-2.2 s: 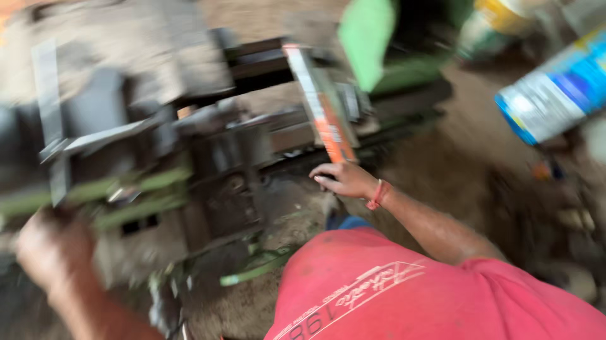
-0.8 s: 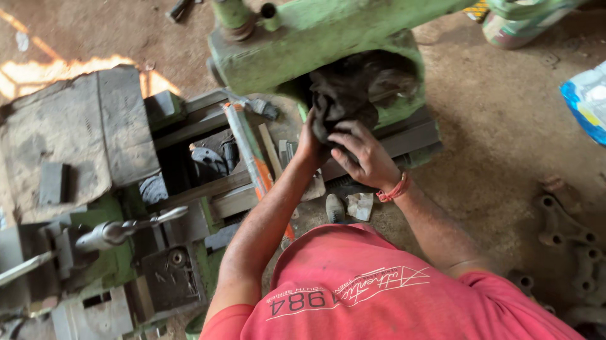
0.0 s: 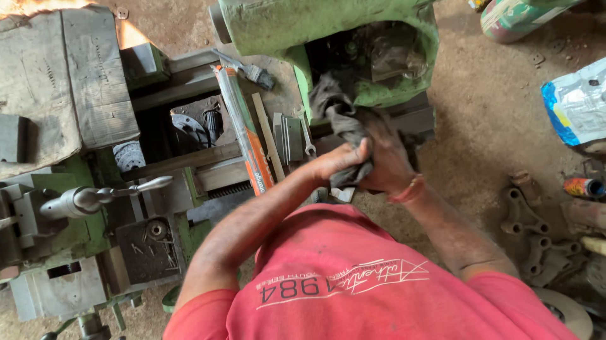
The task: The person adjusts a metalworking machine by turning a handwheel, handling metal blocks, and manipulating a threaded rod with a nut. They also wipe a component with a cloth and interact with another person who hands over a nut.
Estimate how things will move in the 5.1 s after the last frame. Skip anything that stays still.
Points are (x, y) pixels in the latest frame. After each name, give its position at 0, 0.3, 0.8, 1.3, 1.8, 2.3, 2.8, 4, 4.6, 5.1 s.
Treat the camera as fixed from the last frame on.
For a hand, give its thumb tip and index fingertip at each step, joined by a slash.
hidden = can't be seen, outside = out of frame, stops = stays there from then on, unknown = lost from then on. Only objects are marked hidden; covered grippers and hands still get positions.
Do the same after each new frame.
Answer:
dark grey cloth rag: (347, 132) (369, 155) (390, 117) (356, 137) (354, 143) (357, 140) (383, 101) (370, 65) stops
flat steel shim strip: hidden hidden hidden hidden hidden hidden hidden hidden (377, 115) (319, 135)
left hand: (364, 140)/(366, 165) (382, 144)/(384, 152) (369, 140)/(363, 113) (346, 121)/(359, 123) (342, 117)/(343, 111) (358, 120)/(357, 100) (395, 163)/(387, 118) (247, 225)/(250, 219) (331, 154)/(336, 154) (320, 139)/(324, 138)
right hand: (346, 170)/(358, 120) (369, 153)/(376, 127) (419, 113)/(438, 84) (370, 153)/(370, 125) (351, 174)/(364, 131) (369, 163)/(381, 139) (387, 120)/(410, 96) (389, 100)/(399, 83) (388, 122)/(385, 125) (371, 113)/(377, 106)

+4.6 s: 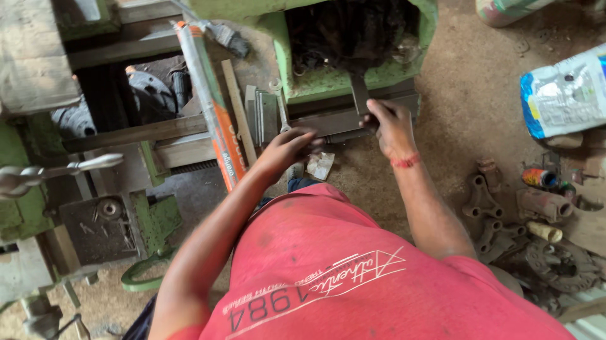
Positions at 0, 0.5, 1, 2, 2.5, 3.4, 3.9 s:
flat steel shim strip: (360, 94) (295, 113) (251, 159) (255, 163) (256, 165) (257, 167) (222, 167)
left hand: (308, 135)/(314, 134) (297, 118)/(301, 116) (252, 156)/(254, 149) (259, 160)/(258, 152) (259, 162)/(258, 155) (261, 164)/(259, 158) (205, 169)/(215, 158)
right hand: (370, 103)/(367, 106) (354, 93)/(361, 85) (363, 37)/(375, 14) (363, 28)/outside unknown

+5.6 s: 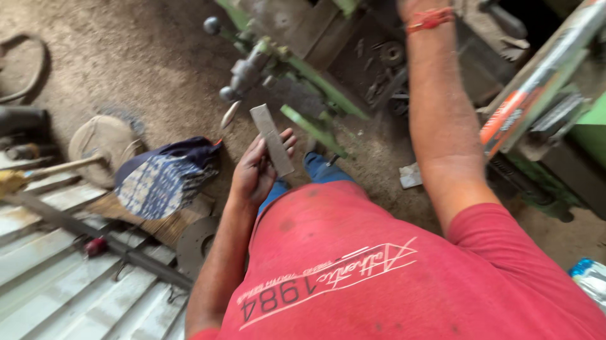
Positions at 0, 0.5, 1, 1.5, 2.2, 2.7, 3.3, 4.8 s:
flat steel shim strip: (272, 140) (261, 139) (289, 157) (372, 177) (360, 159) (295, 128) (231, 51) outside
flat steel shim strip: hidden (385, 129) (381, 188) (405, 195) (377, 175) (290, 129) (235, 47) outside
left hand: (262, 139)/(277, 124) (248, 135)/(269, 124) (279, 151)/(300, 143) (369, 175)/(375, 176) (358, 163)/(370, 164) (294, 119)/(307, 119) (208, 30)/(229, 11) outside

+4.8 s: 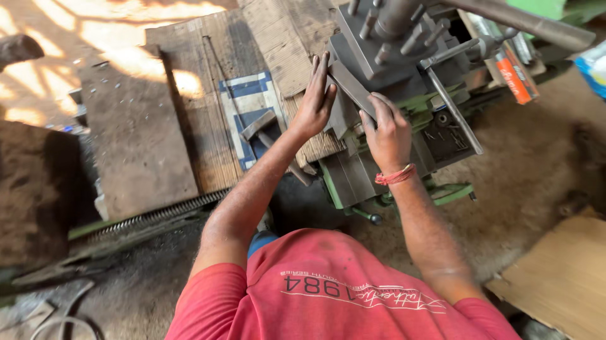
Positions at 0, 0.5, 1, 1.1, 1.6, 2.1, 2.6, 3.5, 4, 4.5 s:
flat steel shim strip: (351, 93) (352, 74) (348, 66) (347, 67) (347, 67) (345, 74) (349, 66) stops
flat steel shim strip: (355, 89) (356, 70) (351, 63) (350, 64) (350, 64) (348, 71) (353, 62) stops
left hand: (333, 85)/(324, 54) (343, 56)/(348, 36) (337, 50)/(347, 38) (338, 50)/(347, 39) (337, 51)/(345, 40) (333, 54)/(340, 45) (308, 69)/(314, 56) (309, 85)/(312, 82) outside outside
right hand: (363, 113)/(372, 96) (367, 106)/(389, 92) (364, 101)/(381, 91) (361, 101)/(378, 91) (362, 104)/(378, 98) (361, 106)/(379, 101) (374, 123)/(404, 111) (353, 191)/(357, 184) (442, 193)/(443, 188) (466, 157)/(474, 154)

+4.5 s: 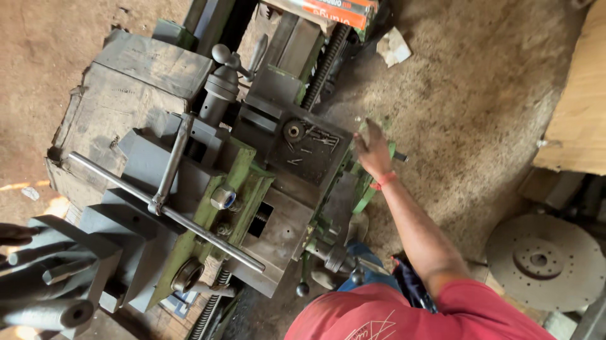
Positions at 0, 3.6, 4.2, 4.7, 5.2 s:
dark flat steel strip: hidden (273, 255) (200, 305) (138, 273) (134, 264)
left hand: (26, 195)/(45, 198) outside (70, 214)/(56, 205) (73, 197)/(80, 191) (58, 208)/(69, 192)
right hand: (350, 140)/(358, 125) (292, 273)/(282, 254) (202, 322)/(200, 300) (154, 285)/(144, 274) (145, 279)/(143, 258)

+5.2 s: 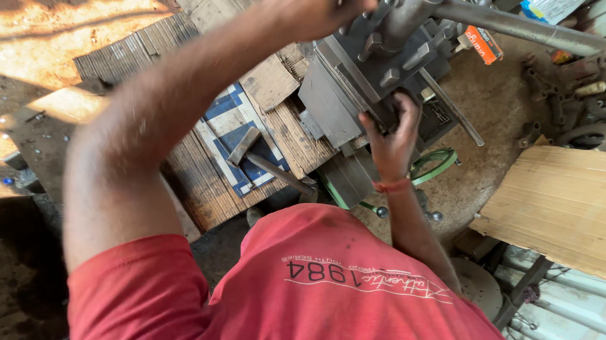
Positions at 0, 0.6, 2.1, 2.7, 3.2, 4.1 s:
flat steel shim strip: (345, 92) (340, 84) (330, 80) (340, 77) (340, 77) hidden
flat steel shim strip: (348, 89) (342, 81) (333, 78) (343, 74) (343, 74) hidden
dark flat steel strip: (366, 98) (346, 77) (333, 75) (347, 70) (347, 70) hidden
left hand: (347, 8)/(339, 5) (320, 56)/(323, 34) (296, 52)/(303, 36) (309, 167)/(311, 160) (294, 168)/(295, 148) (382, 237)/(378, 226)
right hand: (363, 117)/(395, 96) (362, 109)/(382, 96) (348, 121)/(375, 104) (345, 193)/(351, 174) (341, 207)/(335, 185) (399, 223)/(402, 209)

